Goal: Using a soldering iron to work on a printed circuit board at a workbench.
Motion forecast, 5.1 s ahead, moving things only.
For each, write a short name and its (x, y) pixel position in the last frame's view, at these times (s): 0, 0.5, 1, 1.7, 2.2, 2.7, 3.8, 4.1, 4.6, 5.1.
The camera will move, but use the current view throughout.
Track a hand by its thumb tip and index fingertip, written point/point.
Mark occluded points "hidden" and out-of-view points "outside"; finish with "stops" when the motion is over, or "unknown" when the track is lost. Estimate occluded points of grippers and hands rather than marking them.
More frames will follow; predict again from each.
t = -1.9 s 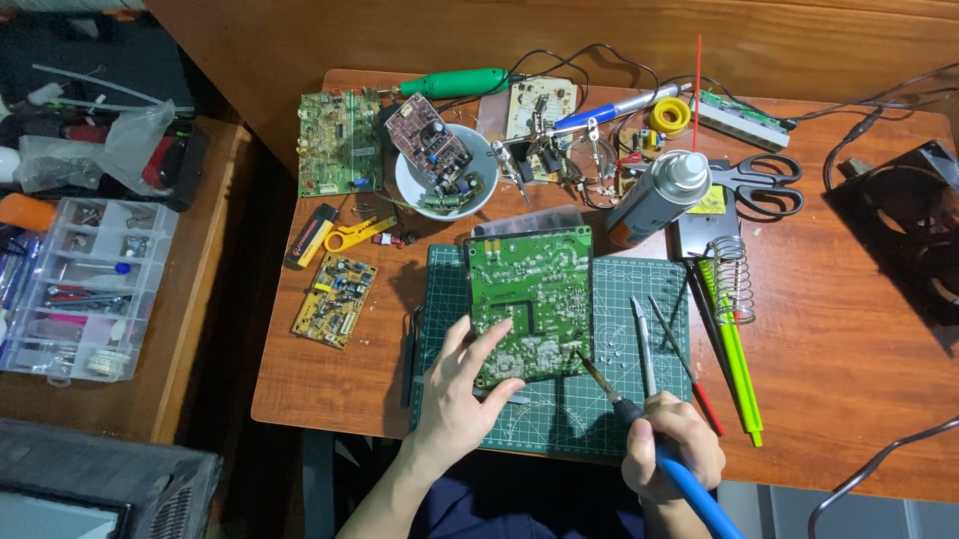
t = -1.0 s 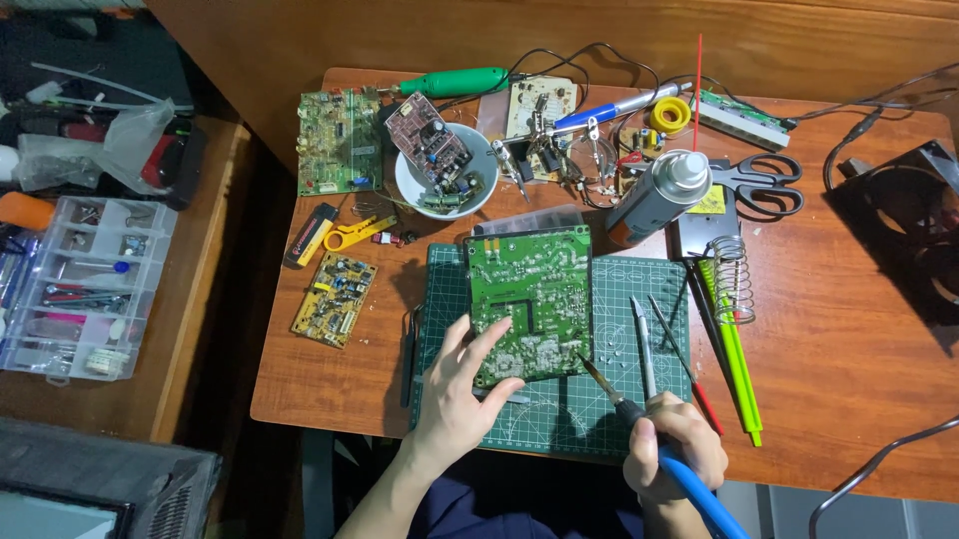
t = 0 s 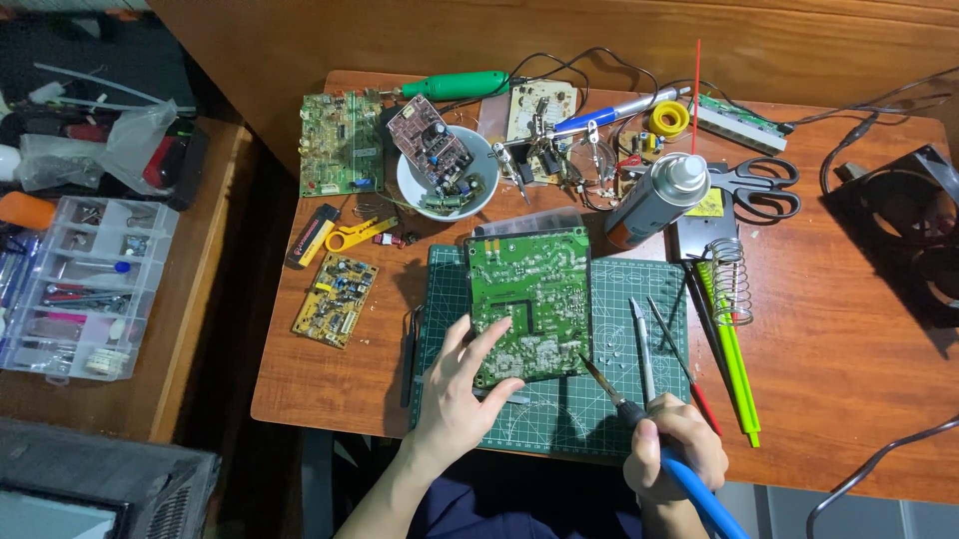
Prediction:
right hand: (649, 423)/(649, 426) (650, 423)/(650, 426) (656, 431)/(655, 431) (644, 426)/(646, 429) (646, 428)/(648, 431) (648, 426)/(650, 429) (663, 418)/(662, 421) (650, 427)/(650, 435) (653, 427)/(652, 434) (646, 436)/(665, 409)

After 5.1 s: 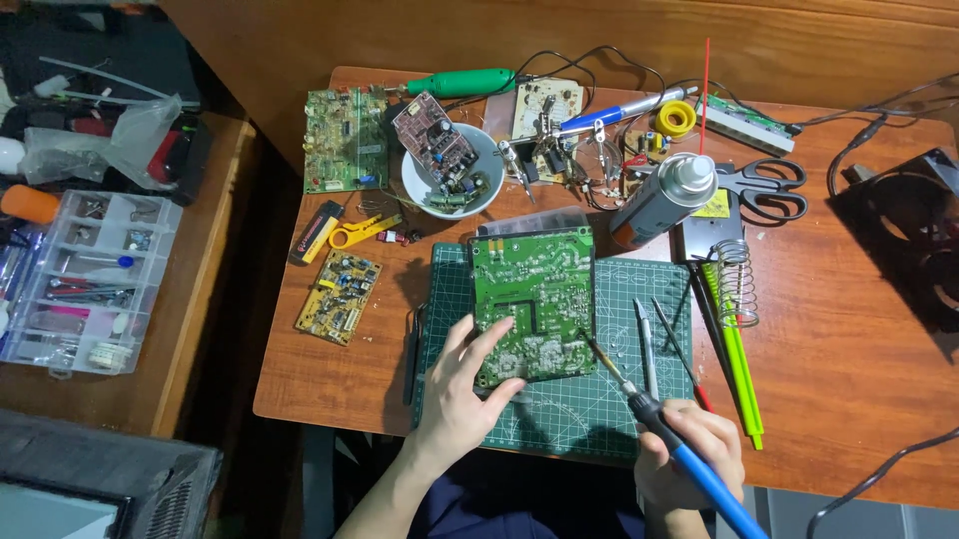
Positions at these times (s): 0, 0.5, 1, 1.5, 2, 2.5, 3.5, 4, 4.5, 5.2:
blue-handled soldering iron: (664, 430) (663, 443) (657, 437) (656, 439) (652, 441) (652, 440) (653, 439) (646, 442) (655, 442) (631, 433)
right hand: (649, 438)/(669, 411) (658, 434)/(655, 422) (649, 429)/(647, 419) (651, 434)/(648, 423) (644, 432)/(643, 422) (646, 431)/(642, 421) (646, 423)/(646, 423) (638, 428)/(637, 425) (650, 433)/(649, 429) (626, 422)/(625, 408)

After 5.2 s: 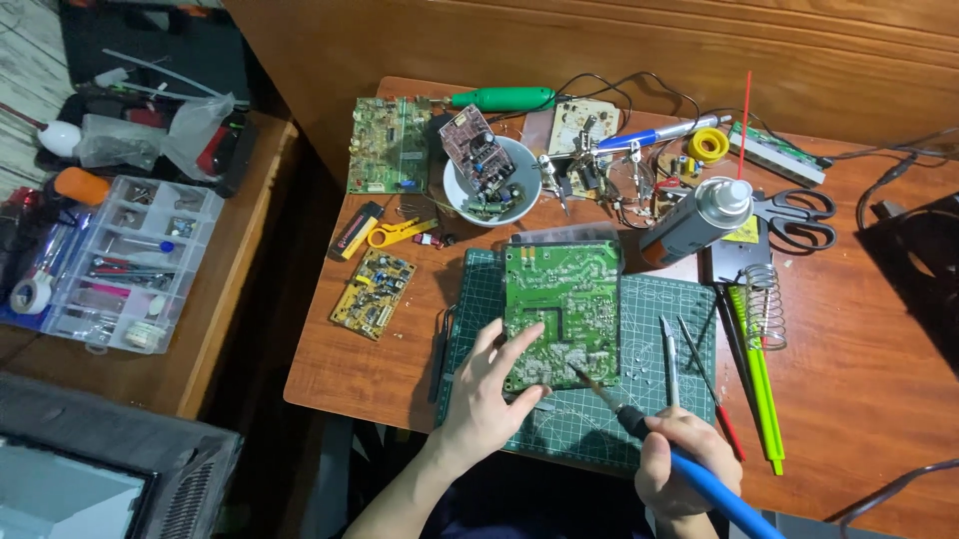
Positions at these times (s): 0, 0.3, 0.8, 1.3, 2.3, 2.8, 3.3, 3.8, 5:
blue-handled soldering iron: (661, 445) (637, 454) (633, 453) stops
right hand: (657, 433)/(655, 420) (635, 443)/(630, 437) (627, 438)/(625, 435) (626, 439)/(624, 434) (625, 439)/(624, 434) (629, 441)/(626, 436) (624, 444)/(620, 438) (628, 444)/(625, 439) (624, 439)/(622, 431)

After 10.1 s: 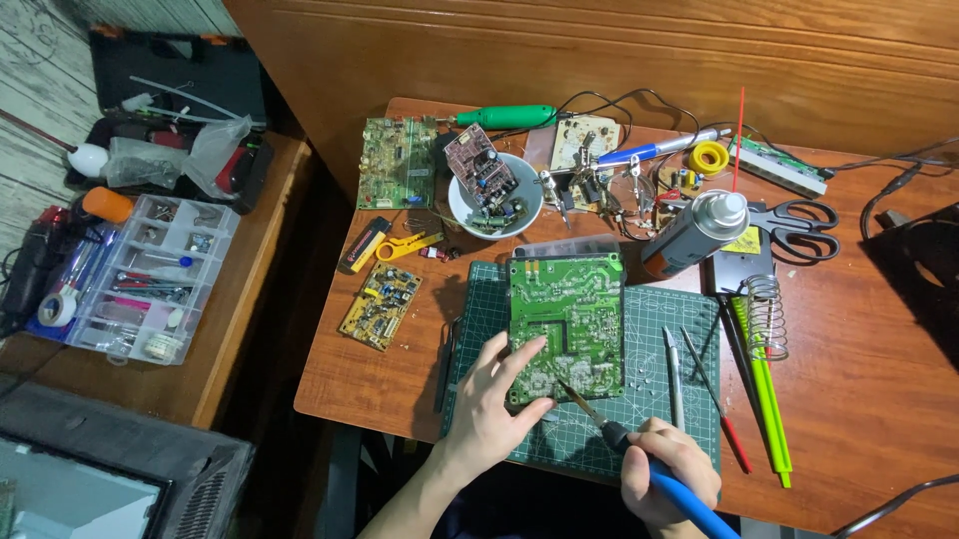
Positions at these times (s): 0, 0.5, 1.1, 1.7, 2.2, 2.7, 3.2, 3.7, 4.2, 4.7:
blue-handled soldering iron: (638, 458) (637, 458) (640, 460) (637, 458) (642, 459) (644, 457) (663, 454) (670, 450) (662, 448) (672, 450)
right hand: (632, 444)/(629, 439) (630, 445)/(627, 438) (634, 447)/(630, 442) (630, 445)/(627, 438) (636, 447)/(632, 440) (640, 444)/(637, 440) (663, 447)/(658, 432) (661, 449)/(664, 431) (654, 437)/(664, 429) (669, 439)/(672, 428)

